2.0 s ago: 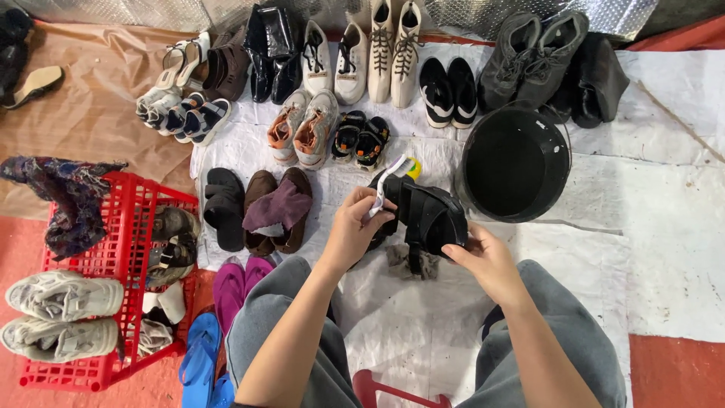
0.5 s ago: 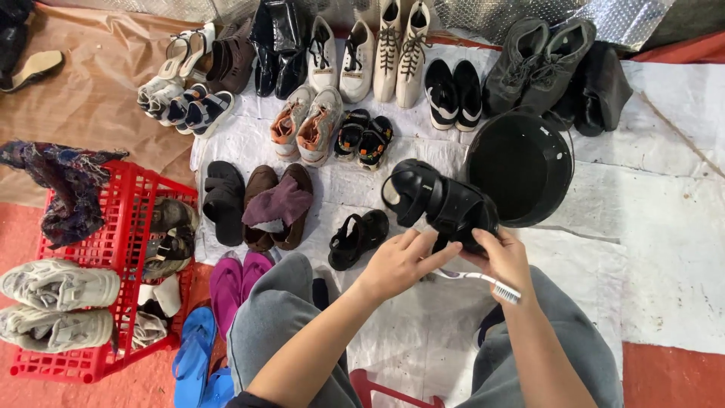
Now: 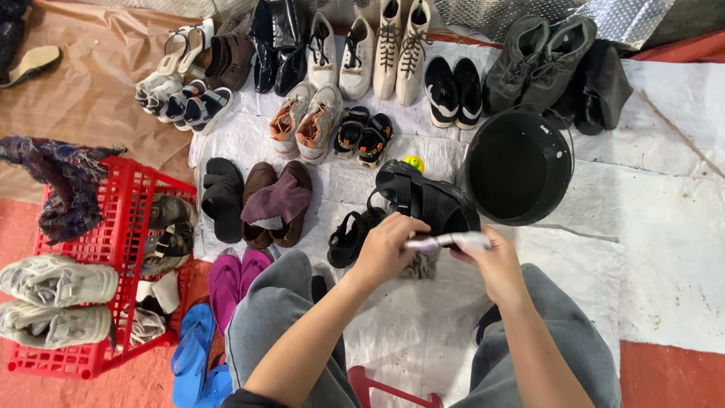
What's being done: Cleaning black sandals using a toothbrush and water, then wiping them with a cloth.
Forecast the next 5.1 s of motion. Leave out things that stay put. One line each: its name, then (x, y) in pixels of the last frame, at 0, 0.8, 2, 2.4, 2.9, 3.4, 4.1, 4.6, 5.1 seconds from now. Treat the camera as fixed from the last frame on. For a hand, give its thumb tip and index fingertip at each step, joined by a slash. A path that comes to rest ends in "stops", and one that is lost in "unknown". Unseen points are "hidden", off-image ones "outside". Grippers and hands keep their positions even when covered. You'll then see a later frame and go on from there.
black strap sandal: (428, 204) (417, 221) (492, 209) (488, 204) (488, 212) (478, 208) (480, 176) (486, 175) (516, 164)
white toothbrush: (446, 240) (380, 199) (299, 239) (346, 237) (341, 245) stops
purple and grey cloth: (276, 202) (276, 202) (276, 202) (276, 202) (276, 202) (290, 202) (342, 128) (508, 297) (484, 265)
left hand: (419, 235)/(428, 232) (412, 206)/(412, 208) (289, 262)/(298, 251) (332, 260)/(336, 258) (292, 228)/(281, 223) (264, 230)/(257, 229) (299, 146)/(279, 123) (467, 276)/(485, 252) (460, 254)/(437, 236)
right hand: (459, 241)/(463, 229) (450, 248)/(450, 235) (521, 240)/(510, 233) (517, 241)/(504, 227) (516, 257)/(520, 240) (508, 257)/(512, 238) (476, 234)/(489, 214) (459, 238)/(481, 215) (464, 243)/(503, 216)

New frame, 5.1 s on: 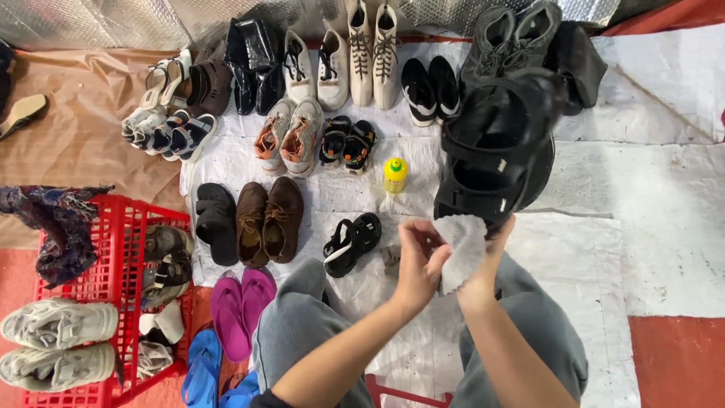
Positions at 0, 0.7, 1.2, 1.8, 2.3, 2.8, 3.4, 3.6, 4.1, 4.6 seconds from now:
black strap sandal: (496, 153) (538, 140) (516, 131) (521, 186) (510, 194) (507, 195) (512, 192) (516, 189) (545, 185) (508, 201)
purple and grey cloth: (459, 249) (433, 238) (410, 197) (421, 191) (458, 225) (444, 240) (439, 238) (441, 237) (433, 230) (404, 206)
left hand: (452, 245)/(429, 231) (439, 232)/(442, 224) (428, 213)/(433, 233) (425, 207)/(438, 203) (468, 276)/(469, 236) (467, 268)/(460, 251) (473, 272)/(462, 216) (464, 262)/(466, 221) (432, 251)/(437, 240) (430, 214)/(421, 182)
right hand: (457, 235)/(490, 205) (451, 224)/(526, 198) (438, 232)/(505, 197) (566, 206)/(512, 162) (542, 215)/(501, 157) (555, 195)/(491, 176) (538, 217)/(505, 155) (565, 202)/(495, 166) (599, 181)/(558, 148) (549, 209)/(526, 179)

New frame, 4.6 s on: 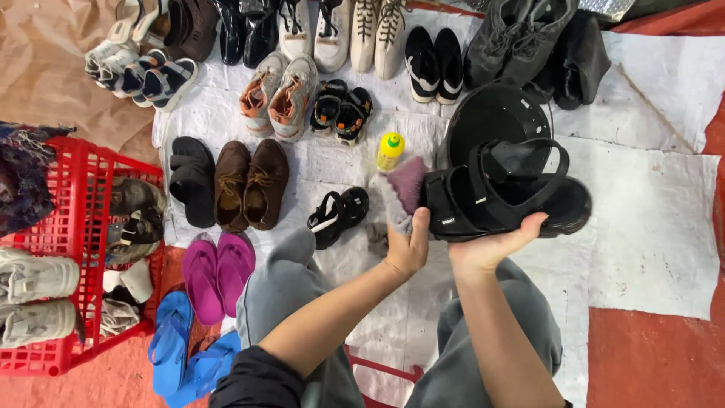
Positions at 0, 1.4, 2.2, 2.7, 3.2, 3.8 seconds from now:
black strap sandal: (507, 198) (462, 201) (453, 190) (451, 157) (471, 161) (422, 188)
purple and grey cloth: (400, 193) (393, 216) (389, 191) (389, 181) (435, 194) (373, 153)
left hand: (427, 205)/(419, 168) (408, 181)/(413, 207) (406, 188)/(408, 189) (395, 167)/(402, 178) (457, 235)/(450, 183) (386, 159)/(352, 123)
right hand: (551, 212)/(528, 176) (516, 179)/(467, 157) (497, 171)/(486, 162) (466, 198)/(478, 169) (497, 184)/(497, 176) (443, 205)/(435, 205)

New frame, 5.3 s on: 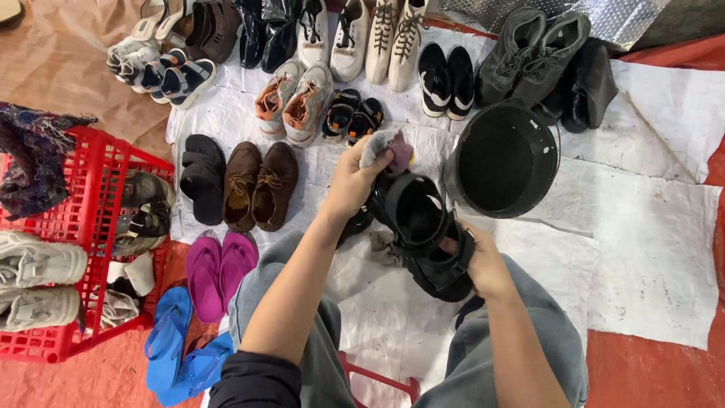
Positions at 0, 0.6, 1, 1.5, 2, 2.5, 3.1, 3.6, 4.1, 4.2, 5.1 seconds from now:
black strap sandal: (425, 236) (458, 218) (463, 212) (440, 192) (438, 196) (473, 204) (448, 221) (442, 220) (453, 224) (458, 221) (440, 225)
purple and grey cloth: (387, 151) (422, 183) (447, 182) (469, 213) (462, 205) (330, 128) (409, 180) (393, 171) (419, 164) (422, 170) (394, 204)
left hand: (392, 153)/(395, 149) (455, 209)/(430, 171) (451, 217)/(450, 180) (480, 263)/(492, 226) (463, 248)/(500, 234) (337, 130)/(345, 138) (405, 165)/(405, 156) (368, 142)/(381, 152) (412, 194)/(427, 166) (408, 204)/(432, 180) (397, 239)/(395, 239)
right hand: (433, 240)/(434, 224) (461, 222)/(478, 206) (464, 217)/(488, 206) (472, 222)/(482, 209) (477, 222)/(488, 214) (498, 228)/(518, 219) (453, 232)/(476, 222) (474, 221)/(481, 217) (485, 221)/(487, 220) (487, 220)/(489, 219) (475, 228)/(477, 222)

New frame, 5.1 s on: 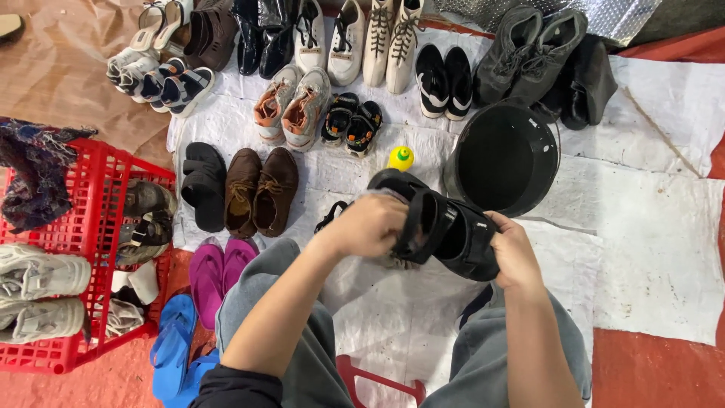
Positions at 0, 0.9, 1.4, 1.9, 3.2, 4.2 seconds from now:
black strap sandal: (439, 224) (457, 189) (450, 214) (432, 222) (435, 201) (425, 207)
purple and grey cloth: (391, 204) (428, 195) (410, 154) (408, 169) (337, 152) (372, 191)
left hand: (394, 238)/(392, 238) (416, 179)/(422, 174) (410, 181)/(419, 174) (404, 175)/(409, 154) (318, 137)/(332, 120) (360, 150)/(373, 127)
right hand: (474, 226)/(476, 220) (476, 202)/(485, 207) (474, 213)/(485, 215) (461, 230)/(470, 224) (455, 217)/(470, 220) (440, 228)/(457, 215)

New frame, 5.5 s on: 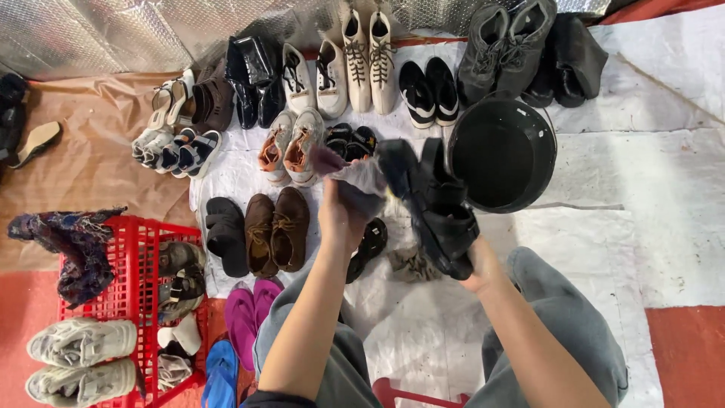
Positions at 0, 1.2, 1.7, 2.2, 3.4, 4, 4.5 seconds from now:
black strap sandal: (431, 207) (414, 267) (466, 190) (430, 204) (645, 189) (635, 204) (631, 235)
white toothbrush: (349, 254) (349, 254) (349, 254) (349, 254) (349, 254) (330, 231) (459, 176)
purple and grey cloth: (353, 181) (410, 215) (423, 243) (444, 230) (269, 247) stops
left hand: (327, 176)/(346, 160) (400, 185)/(408, 184) (452, 246)/(467, 235) (441, 238)/(427, 200) (360, 281)/(349, 258) (310, 241)/(306, 244) (417, 185)/(415, 184)
right hand: (453, 223)/(446, 218) (446, 254)/(439, 218) (491, 206)/(484, 205) (452, 228)/(461, 211) (655, 217)/(641, 203) (645, 238)/(655, 216) (649, 264)/(652, 240)

